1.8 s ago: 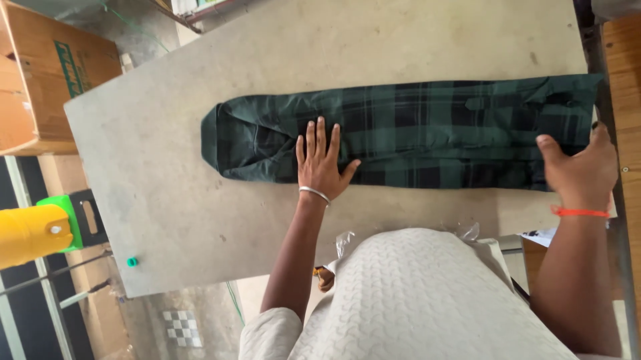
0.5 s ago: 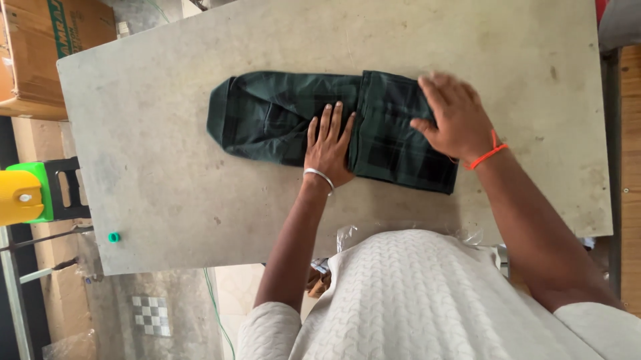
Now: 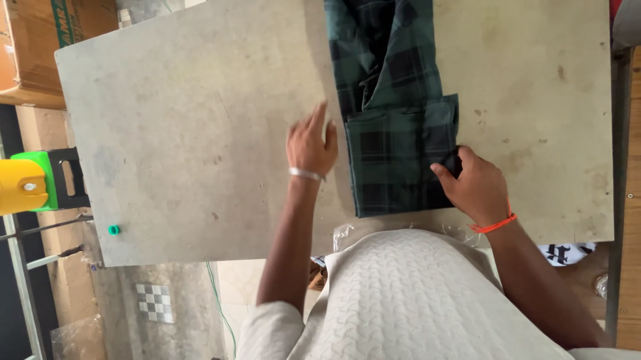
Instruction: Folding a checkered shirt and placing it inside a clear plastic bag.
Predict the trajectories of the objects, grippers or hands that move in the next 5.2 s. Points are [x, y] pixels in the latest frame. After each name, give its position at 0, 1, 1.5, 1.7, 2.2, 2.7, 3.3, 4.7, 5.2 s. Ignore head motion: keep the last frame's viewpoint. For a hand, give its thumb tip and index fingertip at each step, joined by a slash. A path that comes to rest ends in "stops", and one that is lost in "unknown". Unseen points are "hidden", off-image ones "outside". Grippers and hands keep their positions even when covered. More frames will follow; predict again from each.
dark green checkered shirt: [393, 105] [391, 109] [394, 109] [391, 112] [387, 108] [387, 103] [387, 107] [374, 97] [367, 86]
left hand: [335, 126]/[329, 103] [351, 161]/[347, 156] [364, 160]/[349, 139] [367, 149]/[346, 123] [349, 141]/[340, 127] [392, 144]/[373, 110] [375, 217]/[370, 176] [337, 80]/[323, 65] [371, 87]/[346, 57]
right hand: [434, 166]/[456, 161] [443, 154]/[453, 143] [437, 134]/[449, 116] [429, 127]/[440, 115] [429, 125]/[435, 107] [400, 136]/[405, 103] [440, 208]/[427, 180] [404, 65]/[415, 31] [378, 80]/[385, 45]

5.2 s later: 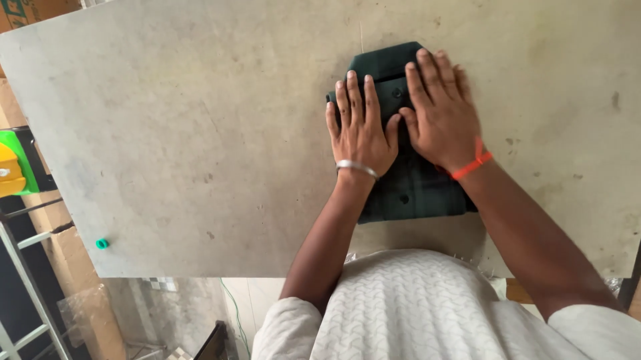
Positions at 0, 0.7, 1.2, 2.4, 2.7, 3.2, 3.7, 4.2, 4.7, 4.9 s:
dark green checkered shirt: [399, 140] [425, 217] [427, 233] [471, 231] [471, 231] [441, 130] [427, 165] [422, 162] [425, 163] [423, 156]
left hand: [395, 114]/[365, 77] [410, 169]/[383, 130] [416, 182]/[392, 142] [322, 181]/[326, 176] [321, 181]/[325, 177] [320, 181]/[322, 176] [377, 197]/[362, 170] [384, 196]/[366, 157] [385, 196]/[365, 172] [377, 186]/[365, 165]
right hand: [404, 105]/[415, 64] [420, 169]/[425, 133] [427, 177]/[437, 140] [441, 277]/[444, 243] [478, 209]/[506, 159] [436, 103]/[453, 70] [483, 165]/[501, 168] [459, 192]/[484, 175] [483, 195]/[490, 192] [486, 189]/[494, 182]

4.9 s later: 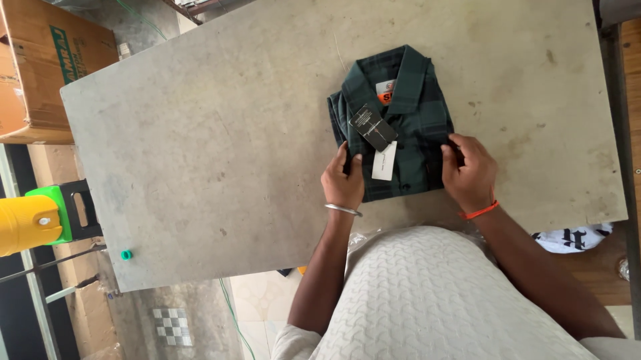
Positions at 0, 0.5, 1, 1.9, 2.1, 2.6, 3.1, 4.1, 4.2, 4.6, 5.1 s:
clear plastic bag: hidden hidden hidden hidden hidden hidden hidden [415, 241] [419, 239] [387, 279] [344, 176]
left hand: [357, 157]/[346, 142] [363, 159]/[345, 136] [373, 131]/[344, 107] [343, 108]/[323, 90] [351, 130]/[326, 107] [387, 149]/[354, 120] [407, 208]/[387, 169] [378, 240]/[384, 237] [370, 247]/[377, 244] [272, 273]/[277, 271] [247, 227]/[231, 220]
right hand: [447, 146]/[452, 138] [430, 148]/[440, 113] [392, 131]/[400, 94] [396, 114]/[413, 73] [413, 120]/[430, 81] [399, 156]/[399, 125] [401, 159]/[402, 128] [402, 157]/[403, 126] [404, 160]/[405, 125] [405, 196]/[401, 136] [408, 184]/[402, 133]

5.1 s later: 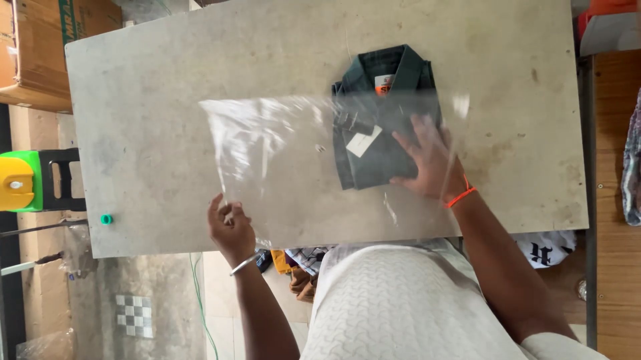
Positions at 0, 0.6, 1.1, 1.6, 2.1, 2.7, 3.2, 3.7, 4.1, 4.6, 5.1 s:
dark green checkered shirt: [387, 120] [440, 116] [482, 100] [485, 138] [461, 152] [456, 167] [483, 167] [484, 171] [484, 174] [481, 171] [455, 179]
clear plastic bag: [335, 168] [337, 167] [301, 150] [304, 146] [266, 123] [277, 140] [280, 125] [283, 133] [308, 149] [326, 140] [326, 138]
left hand: [235, 204]/[220, 195] [357, 197]/[319, 151] [331, 161]/[284, 140] [312, 231]/[286, 162] [318, 193]/[288, 158] [337, 194]/[310, 154] [330, 194]/[329, 165] [313, 169]/[283, 148] [308, 194]/[307, 160] [351, 204]/[327, 149] [351, 206]/[324, 148]
right hand: [395, 182]/[395, 132] [411, 177]/[439, 139] [446, 158]/[483, 126] [459, 138]/[485, 107] [464, 128]/[501, 103] [479, 155]/[485, 147] [518, 175]/[524, 165] [521, 150]/[540, 159] [514, 153]/[521, 154] [501, 162]/[506, 156] [457, 152]/[465, 151]

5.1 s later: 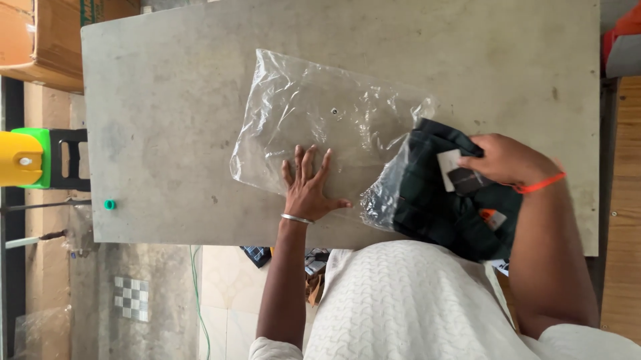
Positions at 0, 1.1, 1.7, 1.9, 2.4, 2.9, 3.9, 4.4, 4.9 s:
dark green checkered shirt: [456, 190] [407, 172] [405, 173] [404, 176] [409, 176] [422, 177] [380, 148] [441, 108] [430, 104]
clear plastic bag: [330, 140] [330, 140] [333, 141] [335, 143] [341, 144] [357, 147] [353, 152] [426, 128] [412, 129]
left hand: [351, 209]/[328, 150] [353, 200]/[330, 151] [356, 200]/[333, 152] [357, 200]/[335, 151] [359, 202]/[338, 153] [384, 202]/[363, 158] [346, 219]/[322, 174] [411, 233]/[414, 199] [404, 216]/[408, 209]
right hand: [460, 163]/[469, 162] [409, 143]/[408, 123] [460, 187]/[489, 163] [452, 191]/[464, 182] [452, 188]/[471, 163] [462, 184]/[469, 165] [468, 179]/[471, 179] [475, 183]/[492, 167] [484, 120]/[491, 109]

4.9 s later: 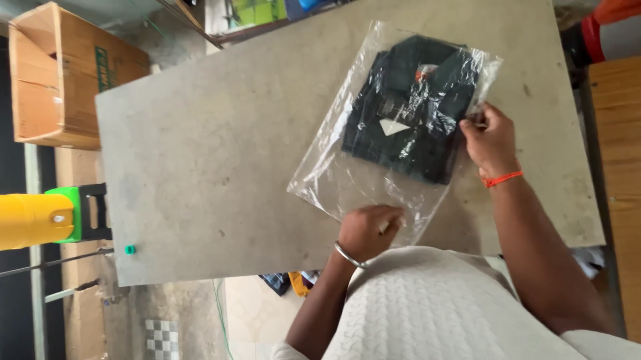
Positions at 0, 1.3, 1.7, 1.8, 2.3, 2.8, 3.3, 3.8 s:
dark green checkered shirt: [411, 110] [427, 90] [409, 192] [404, 171] [389, 156] [373, 177] [347, 206] [319, 259]
clear plastic bag: [396, 135] [416, 107] [393, 188] [390, 164] [373, 136] [378, 146] [368, 175] [335, 229]
left hand: [397, 219]/[400, 212] [291, 160]/[288, 152] [254, 207]/[236, 201] [265, 172]/[242, 153] [384, 203]/[362, 171] [361, 251]/[360, 264] [324, 254]/[325, 260] [309, 301]/[305, 287]
right hand: [465, 118]/[470, 107] [596, 115]/[582, 114] [589, 113]/[616, 81] [519, 112]/[555, 68] [393, 191]/[395, 160] [404, 227]/[417, 181] [417, 215]/[414, 207] [429, 170]/[429, 169]

